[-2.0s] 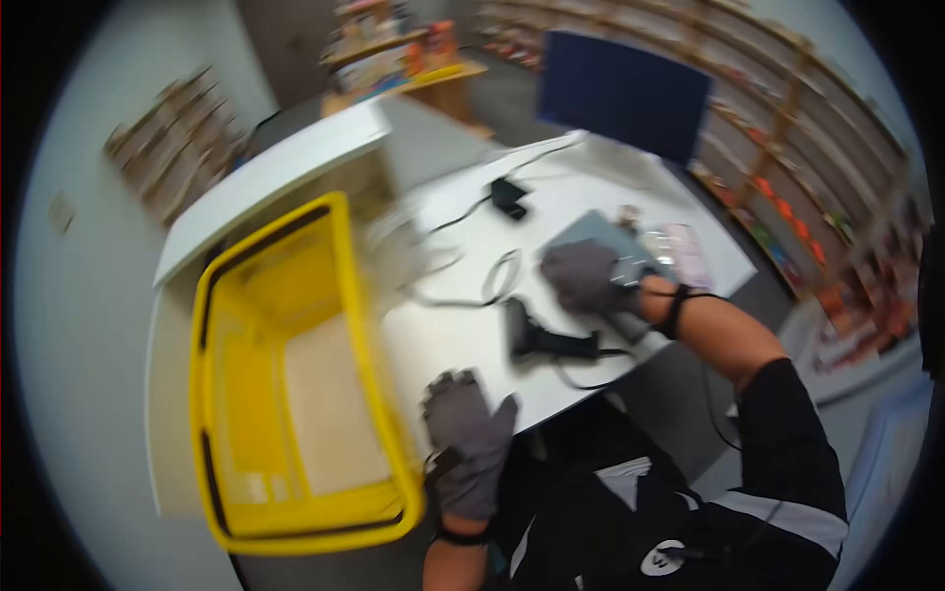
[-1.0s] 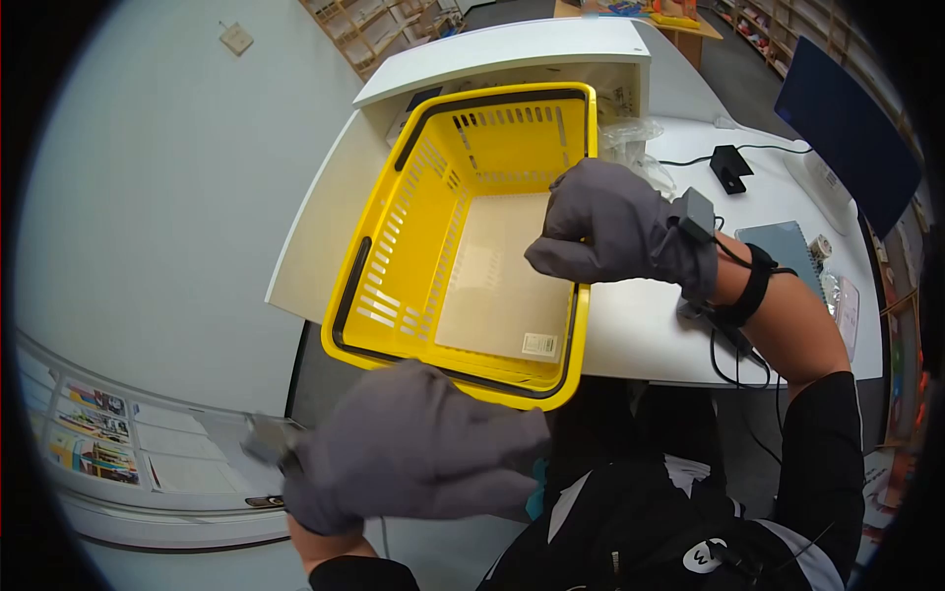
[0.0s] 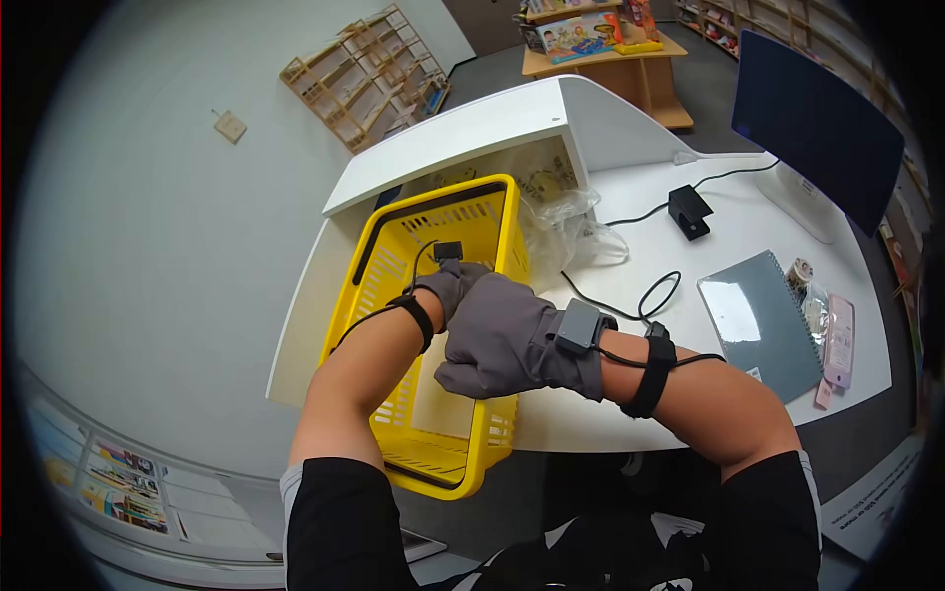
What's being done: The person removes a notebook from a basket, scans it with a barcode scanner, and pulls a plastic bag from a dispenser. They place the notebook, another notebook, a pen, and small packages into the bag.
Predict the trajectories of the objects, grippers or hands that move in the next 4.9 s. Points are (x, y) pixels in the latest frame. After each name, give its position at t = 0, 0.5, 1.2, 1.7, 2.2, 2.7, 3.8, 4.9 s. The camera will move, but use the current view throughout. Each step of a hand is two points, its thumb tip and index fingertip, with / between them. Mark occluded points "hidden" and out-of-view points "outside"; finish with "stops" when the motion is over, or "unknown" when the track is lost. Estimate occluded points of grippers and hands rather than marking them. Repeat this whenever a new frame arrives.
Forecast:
yellow shopping basket: (428, 347) (439, 335) (431, 335) (429, 337) (416, 354) (416, 354) (412, 316) (420, 312)
beige spiral notebook: (440, 402) (441, 402) (443, 401) (431, 369) (377, 396) (256, 449) (585, 324) (617, 400)
left hand: (455, 263)/(472, 255) (497, 288)/(497, 289) (496, 283)/(495, 279) (455, 286)/(459, 272) (388, 293)/(403, 276) (346, 237)/(362, 197) (449, 469)/(418, 434) (580, 488)/(569, 441)
right hand: (446, 370)/(476, 360) (448, 369)/(477, 359) (450, 367)/(474, 358) (451, 365)/(484, 356) (418, 356)/(440, 323) (385, 350)/(427, 335) (712, 233)/(678, 247) (678, 324)/(657, 347)

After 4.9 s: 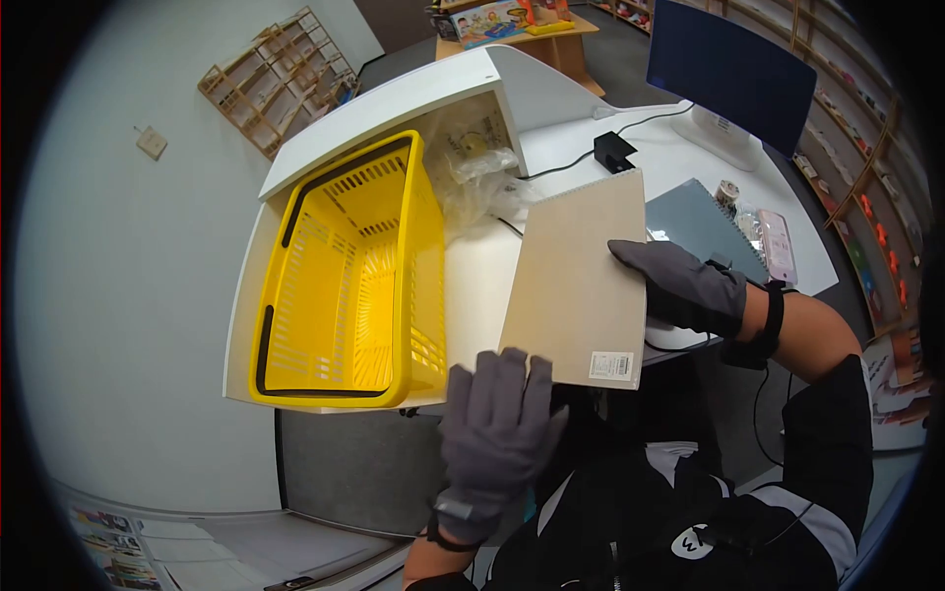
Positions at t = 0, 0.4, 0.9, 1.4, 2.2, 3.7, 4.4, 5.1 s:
beige spiral notebook: (579, 281) (572, 289) (547, 279) (556, 289) stops
black barcode scanner: hidden hidden (633, 288) (627, 288) (654, 234) (657, 324) (661, 335) (666, 254)
left hand: (558, 410)/(536, 356) (531, 363)/(506, 326) (519, 358)/(499, 336) (505, 359)/(483, 333) stops
right hand: (615, 234)/(598, 264) (596, 259)/(601, 285) (626, 282)/(651, 287) (632, 315)/(645, 298) (666, 268)/(668, 256) (691, 366)/(674, 343) (696, 374)/(677, 352) (681, 290)/(680, 269)

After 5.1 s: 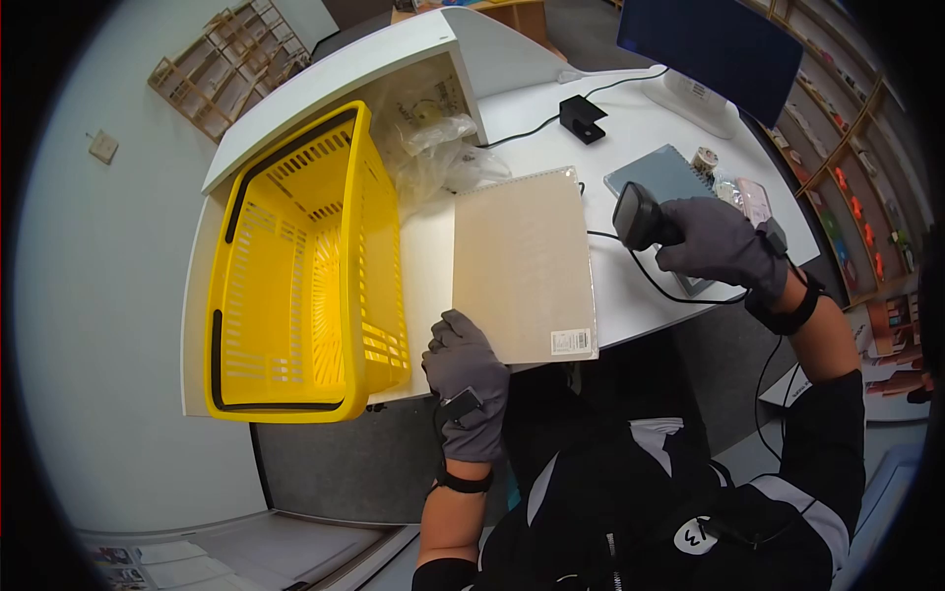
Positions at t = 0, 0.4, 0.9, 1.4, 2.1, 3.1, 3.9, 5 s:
yellow shopping basket: (306, 270) (306, 270) (306, 270) (306, 270) (306, 270) (292, 275) (281, 354) (279, 347)
beige spiral notebook: (523, 269) (526, 263) (525, 267) (522, 268) (524, 267) (504, 290) stops
black barcode scanner: (650, 222) (617, 236) (612, 234) (615, 231) (612, 231) (612, 223) (610, 224) (624, 241)
left hand: (470, 346)/(443, 317) (476, 341)/(444, 312) (475, 340)/(445, 315) (473, 346)/(443, 318) (477, 345)/(444, 317) (365, 400)/(323, 358) (341, 503)/(331, 504) (350, 501)/(317, 500)
right hand: (667, 260)/(664, 237) (637, 256)/(642, 237) (622, 254)/(628, 231) (620, 255)/(624, 233) (620, 256)/(624, 231) (617, 250)/(621, 230) (617, 247)/(619, 230) (316, 196)/(335, 197)

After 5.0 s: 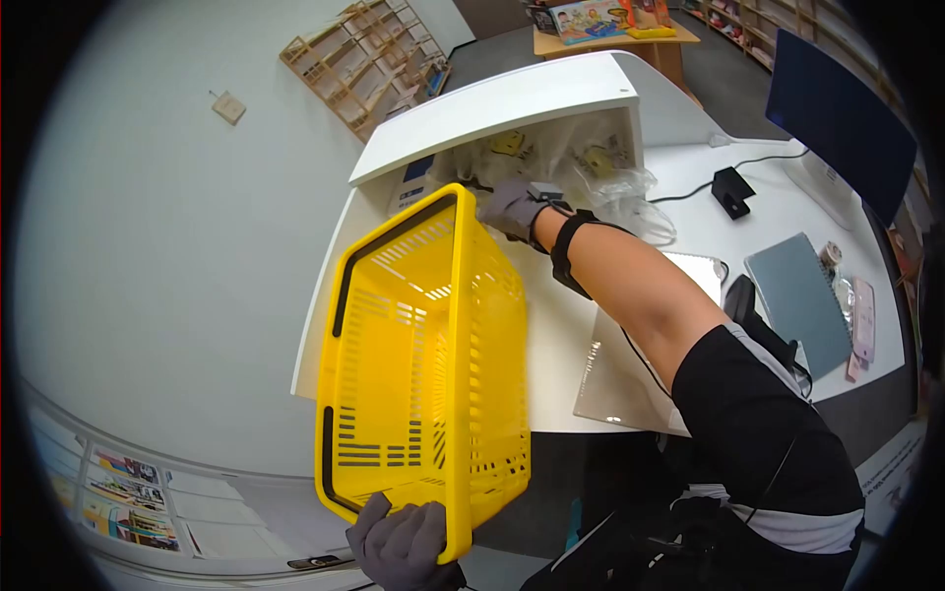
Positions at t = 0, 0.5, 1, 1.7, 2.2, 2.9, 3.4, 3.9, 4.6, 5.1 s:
clear smiley plastic bag: (480, 180) (464, 174) (457, 147) (579, 90) (620, 182) (650, 251) (572, 172) (707, 211) (545, 284) (557, 269)
clear smiley plastic bag: hidden hidden hidden hidden hidden hidden hidden (600, 240) (652, 239) (662, 239)
left hand: (458, 519)/(433, 515) (446, 512)/(439, 505) (444, 486)/(431, 478) (452, 476)/(437, 458) (598, 520)/(575, 509) (517, 171)/(515, 187) (692, 226)/(650, 181) (698, 432)/(688, 381) (583, 429)/(572, 388) (600, 410)/(596, 379)
right hand: (476, 220)/(493, 224) (466, 181)/(479, 192) (536, 148)/(533, 163) (676, 103)/(672, 115) (715, 177)/(728, 195) (739, 235)/(728, 248) (710, 232)/(698, 252) (699, 250)/(687, 242) (702, 208)/(697, 229) (723, 221)/(722, 241)

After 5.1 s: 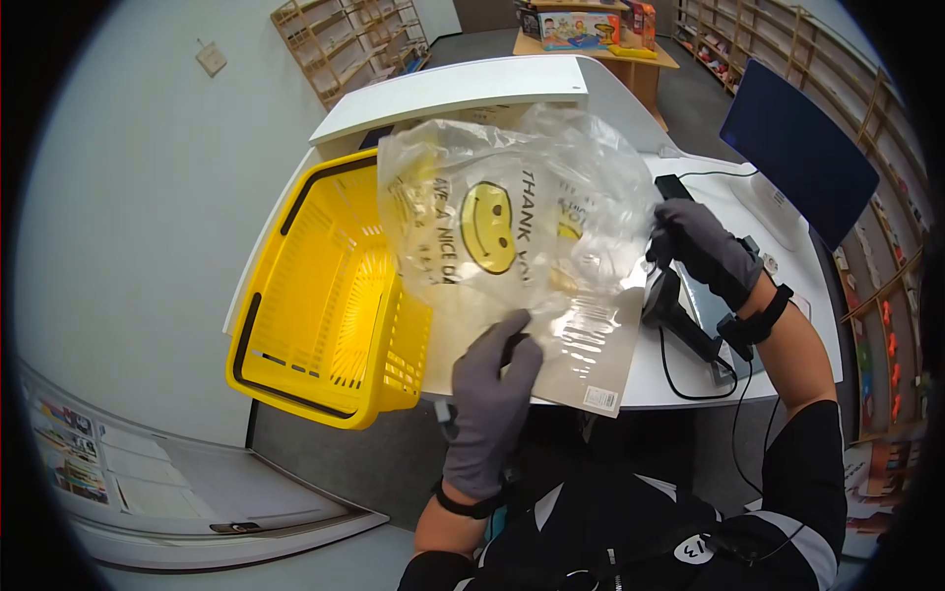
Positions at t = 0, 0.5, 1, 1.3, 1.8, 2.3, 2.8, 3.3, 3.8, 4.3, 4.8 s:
clear smiley plastic bag: (495, 222) (517, 199) (491, 143) (514, 149) (538, 153) (522, 134) (585, 122) (577, 118) (572, 121) (487, 149) (474, 163)
clear smiley plastic bag: (598, 207) hidden hidden hidden hidden hidden (499, 162) (525, 174) (496, 200) (519, 315) (511, 353)
left hand: (524, 343)/(522, 315) (555, 263)/(551, 276) (531, 158)/(486, 141) (556, 166)/(526, 164) (522, 222)/(495, 235) (517, 150)/(529, 164) (553, 167)/(548, 193) (500, 188)/(495, 193) (498, 250)/(495, 251) (486, 426)/(478, 400) (467, 460)/(458, 437)
right hand: (658, 199)/(655, 217) (608, 229)/(626, 228) (512, 212)/(494, 161) (532, 206)/(535, 190) (556, 190)/(557, 187) (533, 181)/(538, 178) (557, 161)/(556, 168) (552, 149)/(560, 148) (543, 147)/(552, 143) (530, 151)/(533, 152) (487, 177)/(493, 168)

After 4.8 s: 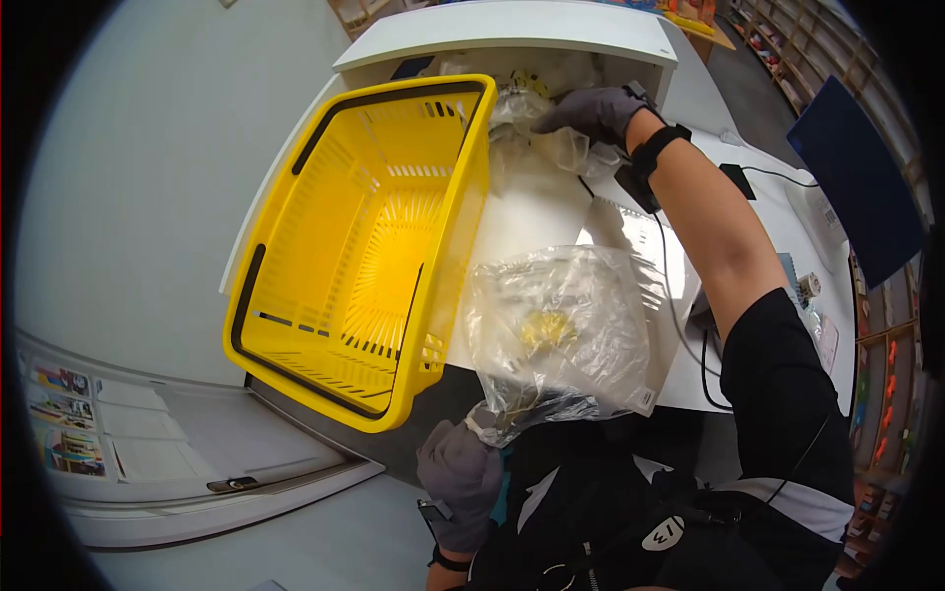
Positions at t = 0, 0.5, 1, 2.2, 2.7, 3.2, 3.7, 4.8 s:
beige spiral notebook: (613, 295) (613, 295) (613, 295) (796, 243) (795, 329) (750, 370) (709, 388) (640, 325)
clear smiley plastic bag: (554, 332) (549, 344) (526, 331) (583, 331) (621, 342) (635, 325) (648, 317) (596, 335)
left hand: (492, 444)/(486, 421) (477, 433)/(473, 411) (444, 398)/(435, 380) (505, 409)/(501, 415) (577, 433)/(549, 411) (584, 352)/(573, 353) (591, 361)/(580, 353) (648, 407)/(626, 420)
right hand: (542, 125)/(547, 115) (606, 156)/(611, 148) (637, 216)/(646, 193) (794, 155)/(790, 147) (837, 402)/(855, 371) (806, 433)/(823, 406) (778, 404)/(758, 391) (669, 355)/(657, 336)

